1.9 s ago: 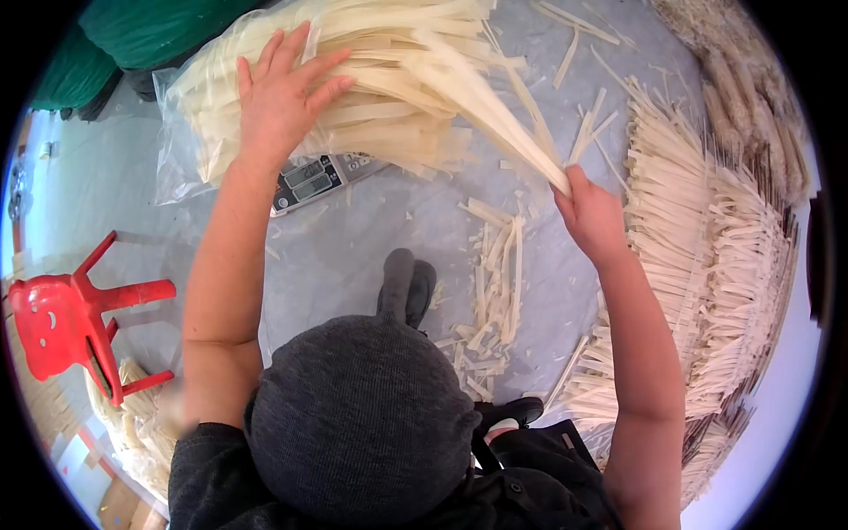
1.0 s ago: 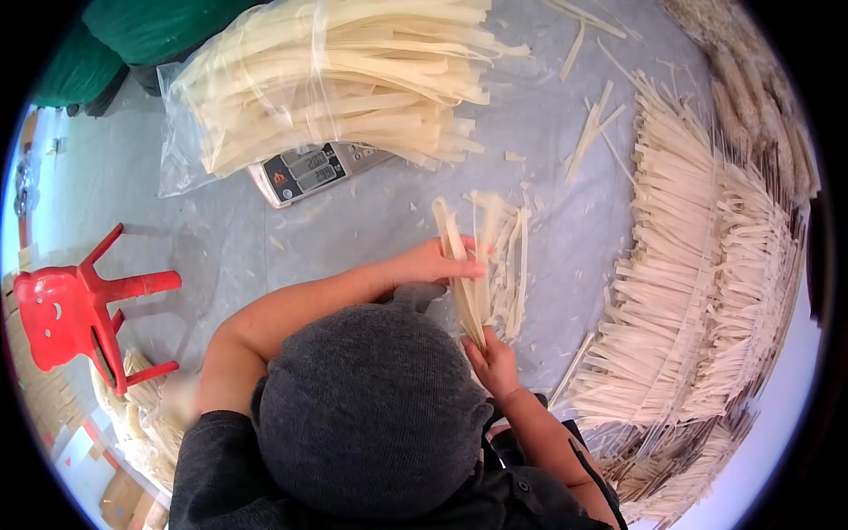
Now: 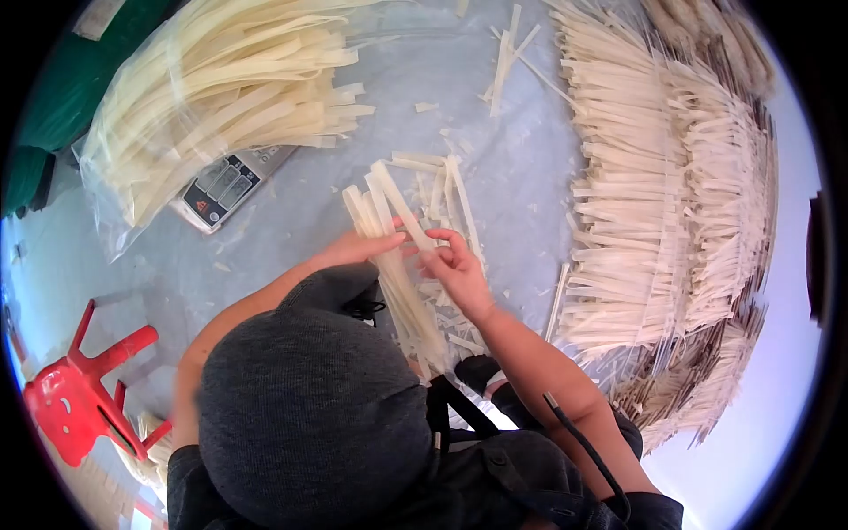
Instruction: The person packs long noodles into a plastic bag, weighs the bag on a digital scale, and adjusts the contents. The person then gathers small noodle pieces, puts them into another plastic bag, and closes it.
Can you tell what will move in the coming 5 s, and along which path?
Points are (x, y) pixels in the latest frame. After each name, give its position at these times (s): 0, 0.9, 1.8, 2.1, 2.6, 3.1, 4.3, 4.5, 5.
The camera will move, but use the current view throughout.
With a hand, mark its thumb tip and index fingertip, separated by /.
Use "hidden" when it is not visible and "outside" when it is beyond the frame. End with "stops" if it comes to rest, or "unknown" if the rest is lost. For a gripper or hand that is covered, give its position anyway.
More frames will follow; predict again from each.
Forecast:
clear zip bag of long flat noodles: (212, 95) (212, 95) (212, 95) (212, 95) (234, 65) (542, 150) (460, 147) (520, 148) (508, 270)
small handful of long noodle strips: (400, 272) (351, 257) (386, 254) (483, 226) (538, 367) stops
left hand: (403, 233)/(414, 219) (385, 238)/(391, 234) (387, 236)/(396, 231) (297, 136)/(297, 110) (159, 17)/(168, 17) unknown
right hand: (423, 256)/(422, 246) (239, 62)/(211, 62) (406, 285)/(411, 249) (480, 263)/(489, 250) (459, 169)/(469, 158) (691, 277)/(645, 231) (552, 219)/(548, 222) (643, 268)/(628, 273) (698, 391)/(683, 390)

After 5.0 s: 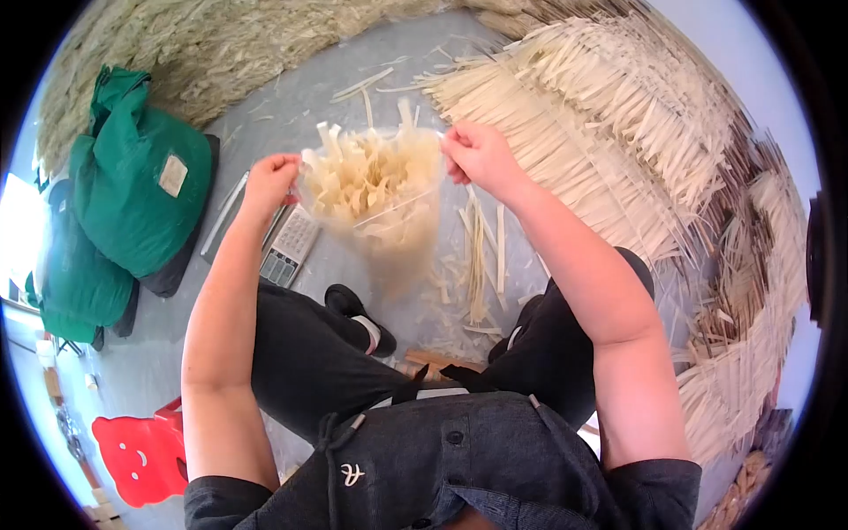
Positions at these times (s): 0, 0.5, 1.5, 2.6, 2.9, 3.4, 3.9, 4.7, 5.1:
clear zip bag of long flat noodles: (375, 196) (359, 190) (466, 200) (474, 219) (478, 193) (477, 194) (465, 224) (463, 211) (451, 225)
left hand: (297, 165)/(304, 163) (283, 168)/(288, 162) (377, 184)/(386, 149) (414, 197)/(399, 212) (394, 145)/(393, 176) (394, 155)/(380, 187) (411, 173)/(403, 174) (412, 205)/(400, 225) (399, 230)/(380, 247)
right hand: (445, 141)/(448, 152) (426, 157)/(426, 165) (549, 179)/(544, 186) (546, 193)/(555, 202) (562, 162)/(563, 176) (563, 162)/(566, 173) (482, 163)/(482, 161) (526, 213)/(534, 228) (537, 214)/(542, 223)

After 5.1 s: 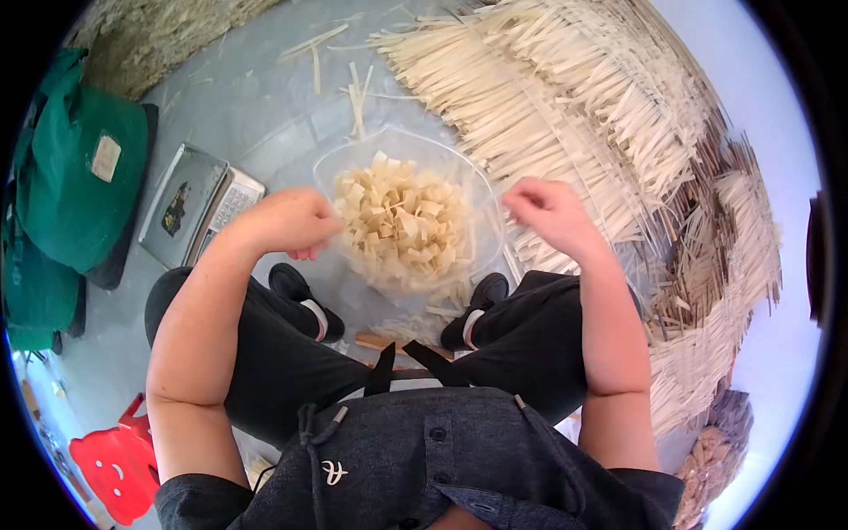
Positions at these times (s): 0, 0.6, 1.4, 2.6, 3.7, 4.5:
clear zip bag of long flat noodles: (405, 221) (397, 215) (398, 237) (398, 237) (398, 237) (385, 225)
single thin noodle strip: hidden (421, 220) (496, 150) (452, 159) hidden hidden
left hand: (343, 225)/(321, 246) (385, 239)/(368, 240) (454, 207)/(469, 210) (389, 180)/(410, 174) (389, 199)/(391, 187) (332, 180)/(344, 149)
right hand: (508, 209)/(513, 218) (442, 229)/(449, 229) (474, 172)/(464, 173) (449, 192)/(452, 197) (428, 182)/(429, 180) (415, 203)/(417, 198)

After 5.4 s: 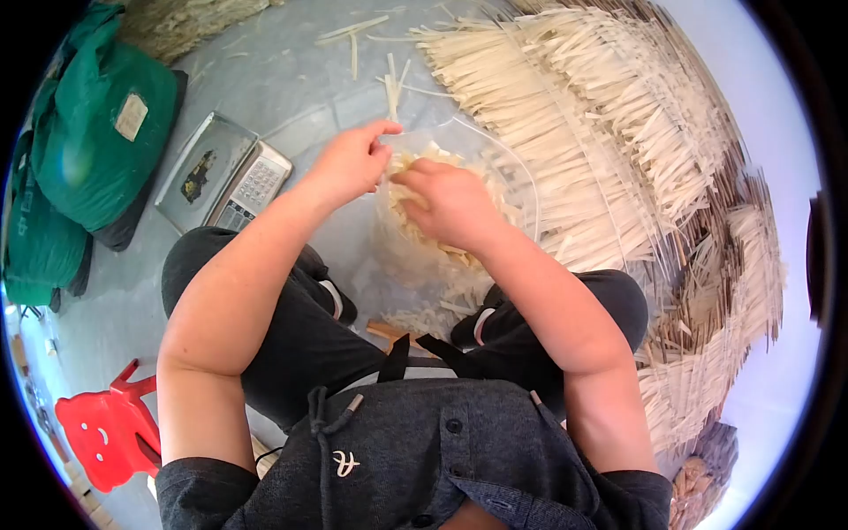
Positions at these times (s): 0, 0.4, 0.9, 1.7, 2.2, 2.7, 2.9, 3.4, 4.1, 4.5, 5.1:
clear zip bag of long flat noodles: (444, 212) (458, 205) (466, 203) (463, 203) (457, 205) (449, 212) (456, 214) (467, 214) (472, 215) (469, 214) (453, 212)
left hand: (388, 153)/(400, 135) (383, 143)/(393, 127) (384, 143)/(398, 131) (422, 239)/(411, 263) (419, 243)/(408, 268) (420, 243)/(411, 268) (421, 249)/(411, 274) (431, 272)/(422, 296) (432, 260)/(425, 292) (416, 239)/(386, 266) (430, 169)/(420, 187)
right hand: (412, 195)/(411, 190) (407, 210)/(400, 198) (385, 219)/(386, 181) (470, 168)/(471, 167) (469, 159)/(466, 160) (462, 176)/(463, 177) (453, 199)/(455, 198) (423, 213)/(434, 167) (491, 271)/(492, 261) (517, 232)/(527, 217) (487, 181)/(489, 206)

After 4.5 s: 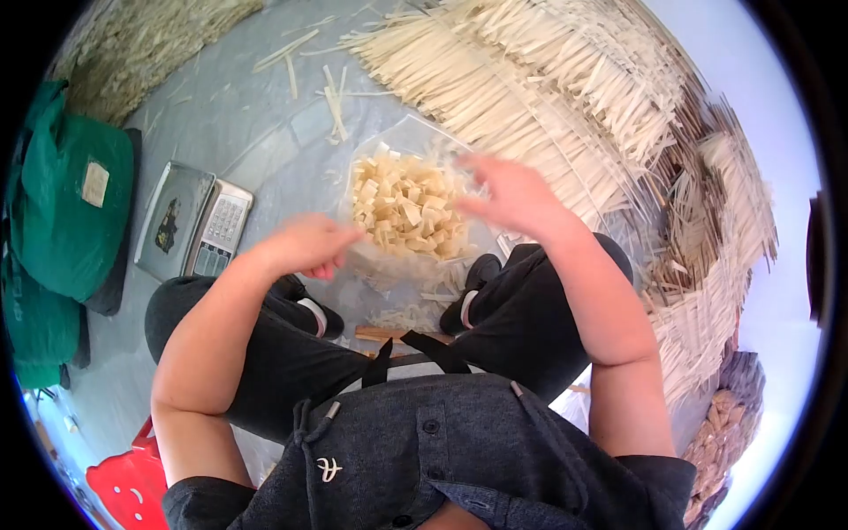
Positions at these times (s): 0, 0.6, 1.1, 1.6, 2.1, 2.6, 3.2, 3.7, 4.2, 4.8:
clear zip bag of long flat noodles: (408, 203) (389, 205) (380, 205) (371, 220) (395, 282) (413, 292) (408, 278) (407, 275) (405, 269) (404, 257)
left hand: (362, 239)/(342, 270) (358, 169)/(354, 188) (351, 174)/(347, 194) (326, 207)/(307, 231) (382, 211)/(367, 245) (411, 225)/(401, 255) (356, 264)/(350, 314) (370, 308)/(383, 345) (362, 318)/(376, 351) (407, 391)/(389, 388)
right hand: (462, 209)/(471, 192) (419, 166)/(428, 190) (402, 167)/(411, 191) (420, 181)/(444, 207) (402, 221)/(413, 231) (414, 231)/(425, 255) (417, 404)/(457, 392) (410, 382)/(428, 384) (407, 371)/(432, 383) (405, 369)/(424, 370)

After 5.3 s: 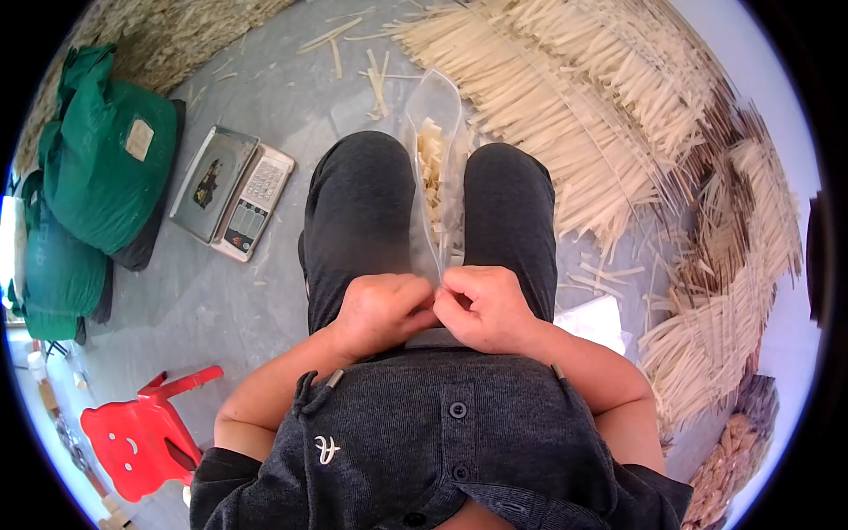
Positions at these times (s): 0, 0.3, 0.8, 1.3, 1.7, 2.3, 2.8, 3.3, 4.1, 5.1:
clear zip bag of long flat noodles: (436, 179) (435, 178) (434, 175) (433, 174) (435, 176) (440, 171) (447, 170) (449, 183) (457, 175) (443, 185)
left hand: (437, 309)/(417, 304) (439, 311)/(420, 305) (443, 313)/(434, 301) (439, 312)/(422, 313) (441, 314)/(420, 315) (414, 262)/(444, 244) (418, 211)/(446, 211) (424, 154)/(451, 156) (448, 218)/(429, 231) (433, 81)/(418, 91)
right hand: (436, 297)/(458, 302) (439, 296)/(460, 301) (440, 280)/(455, 285) (438, 238)/(450, 244) (441, 198)/(451, 206) (439, 290)/(456, 297) (447, 287)/(463, 291) (450, 292)/(462, 292) (449, 302)/(460, 300) (454, 309)/(464, 303)

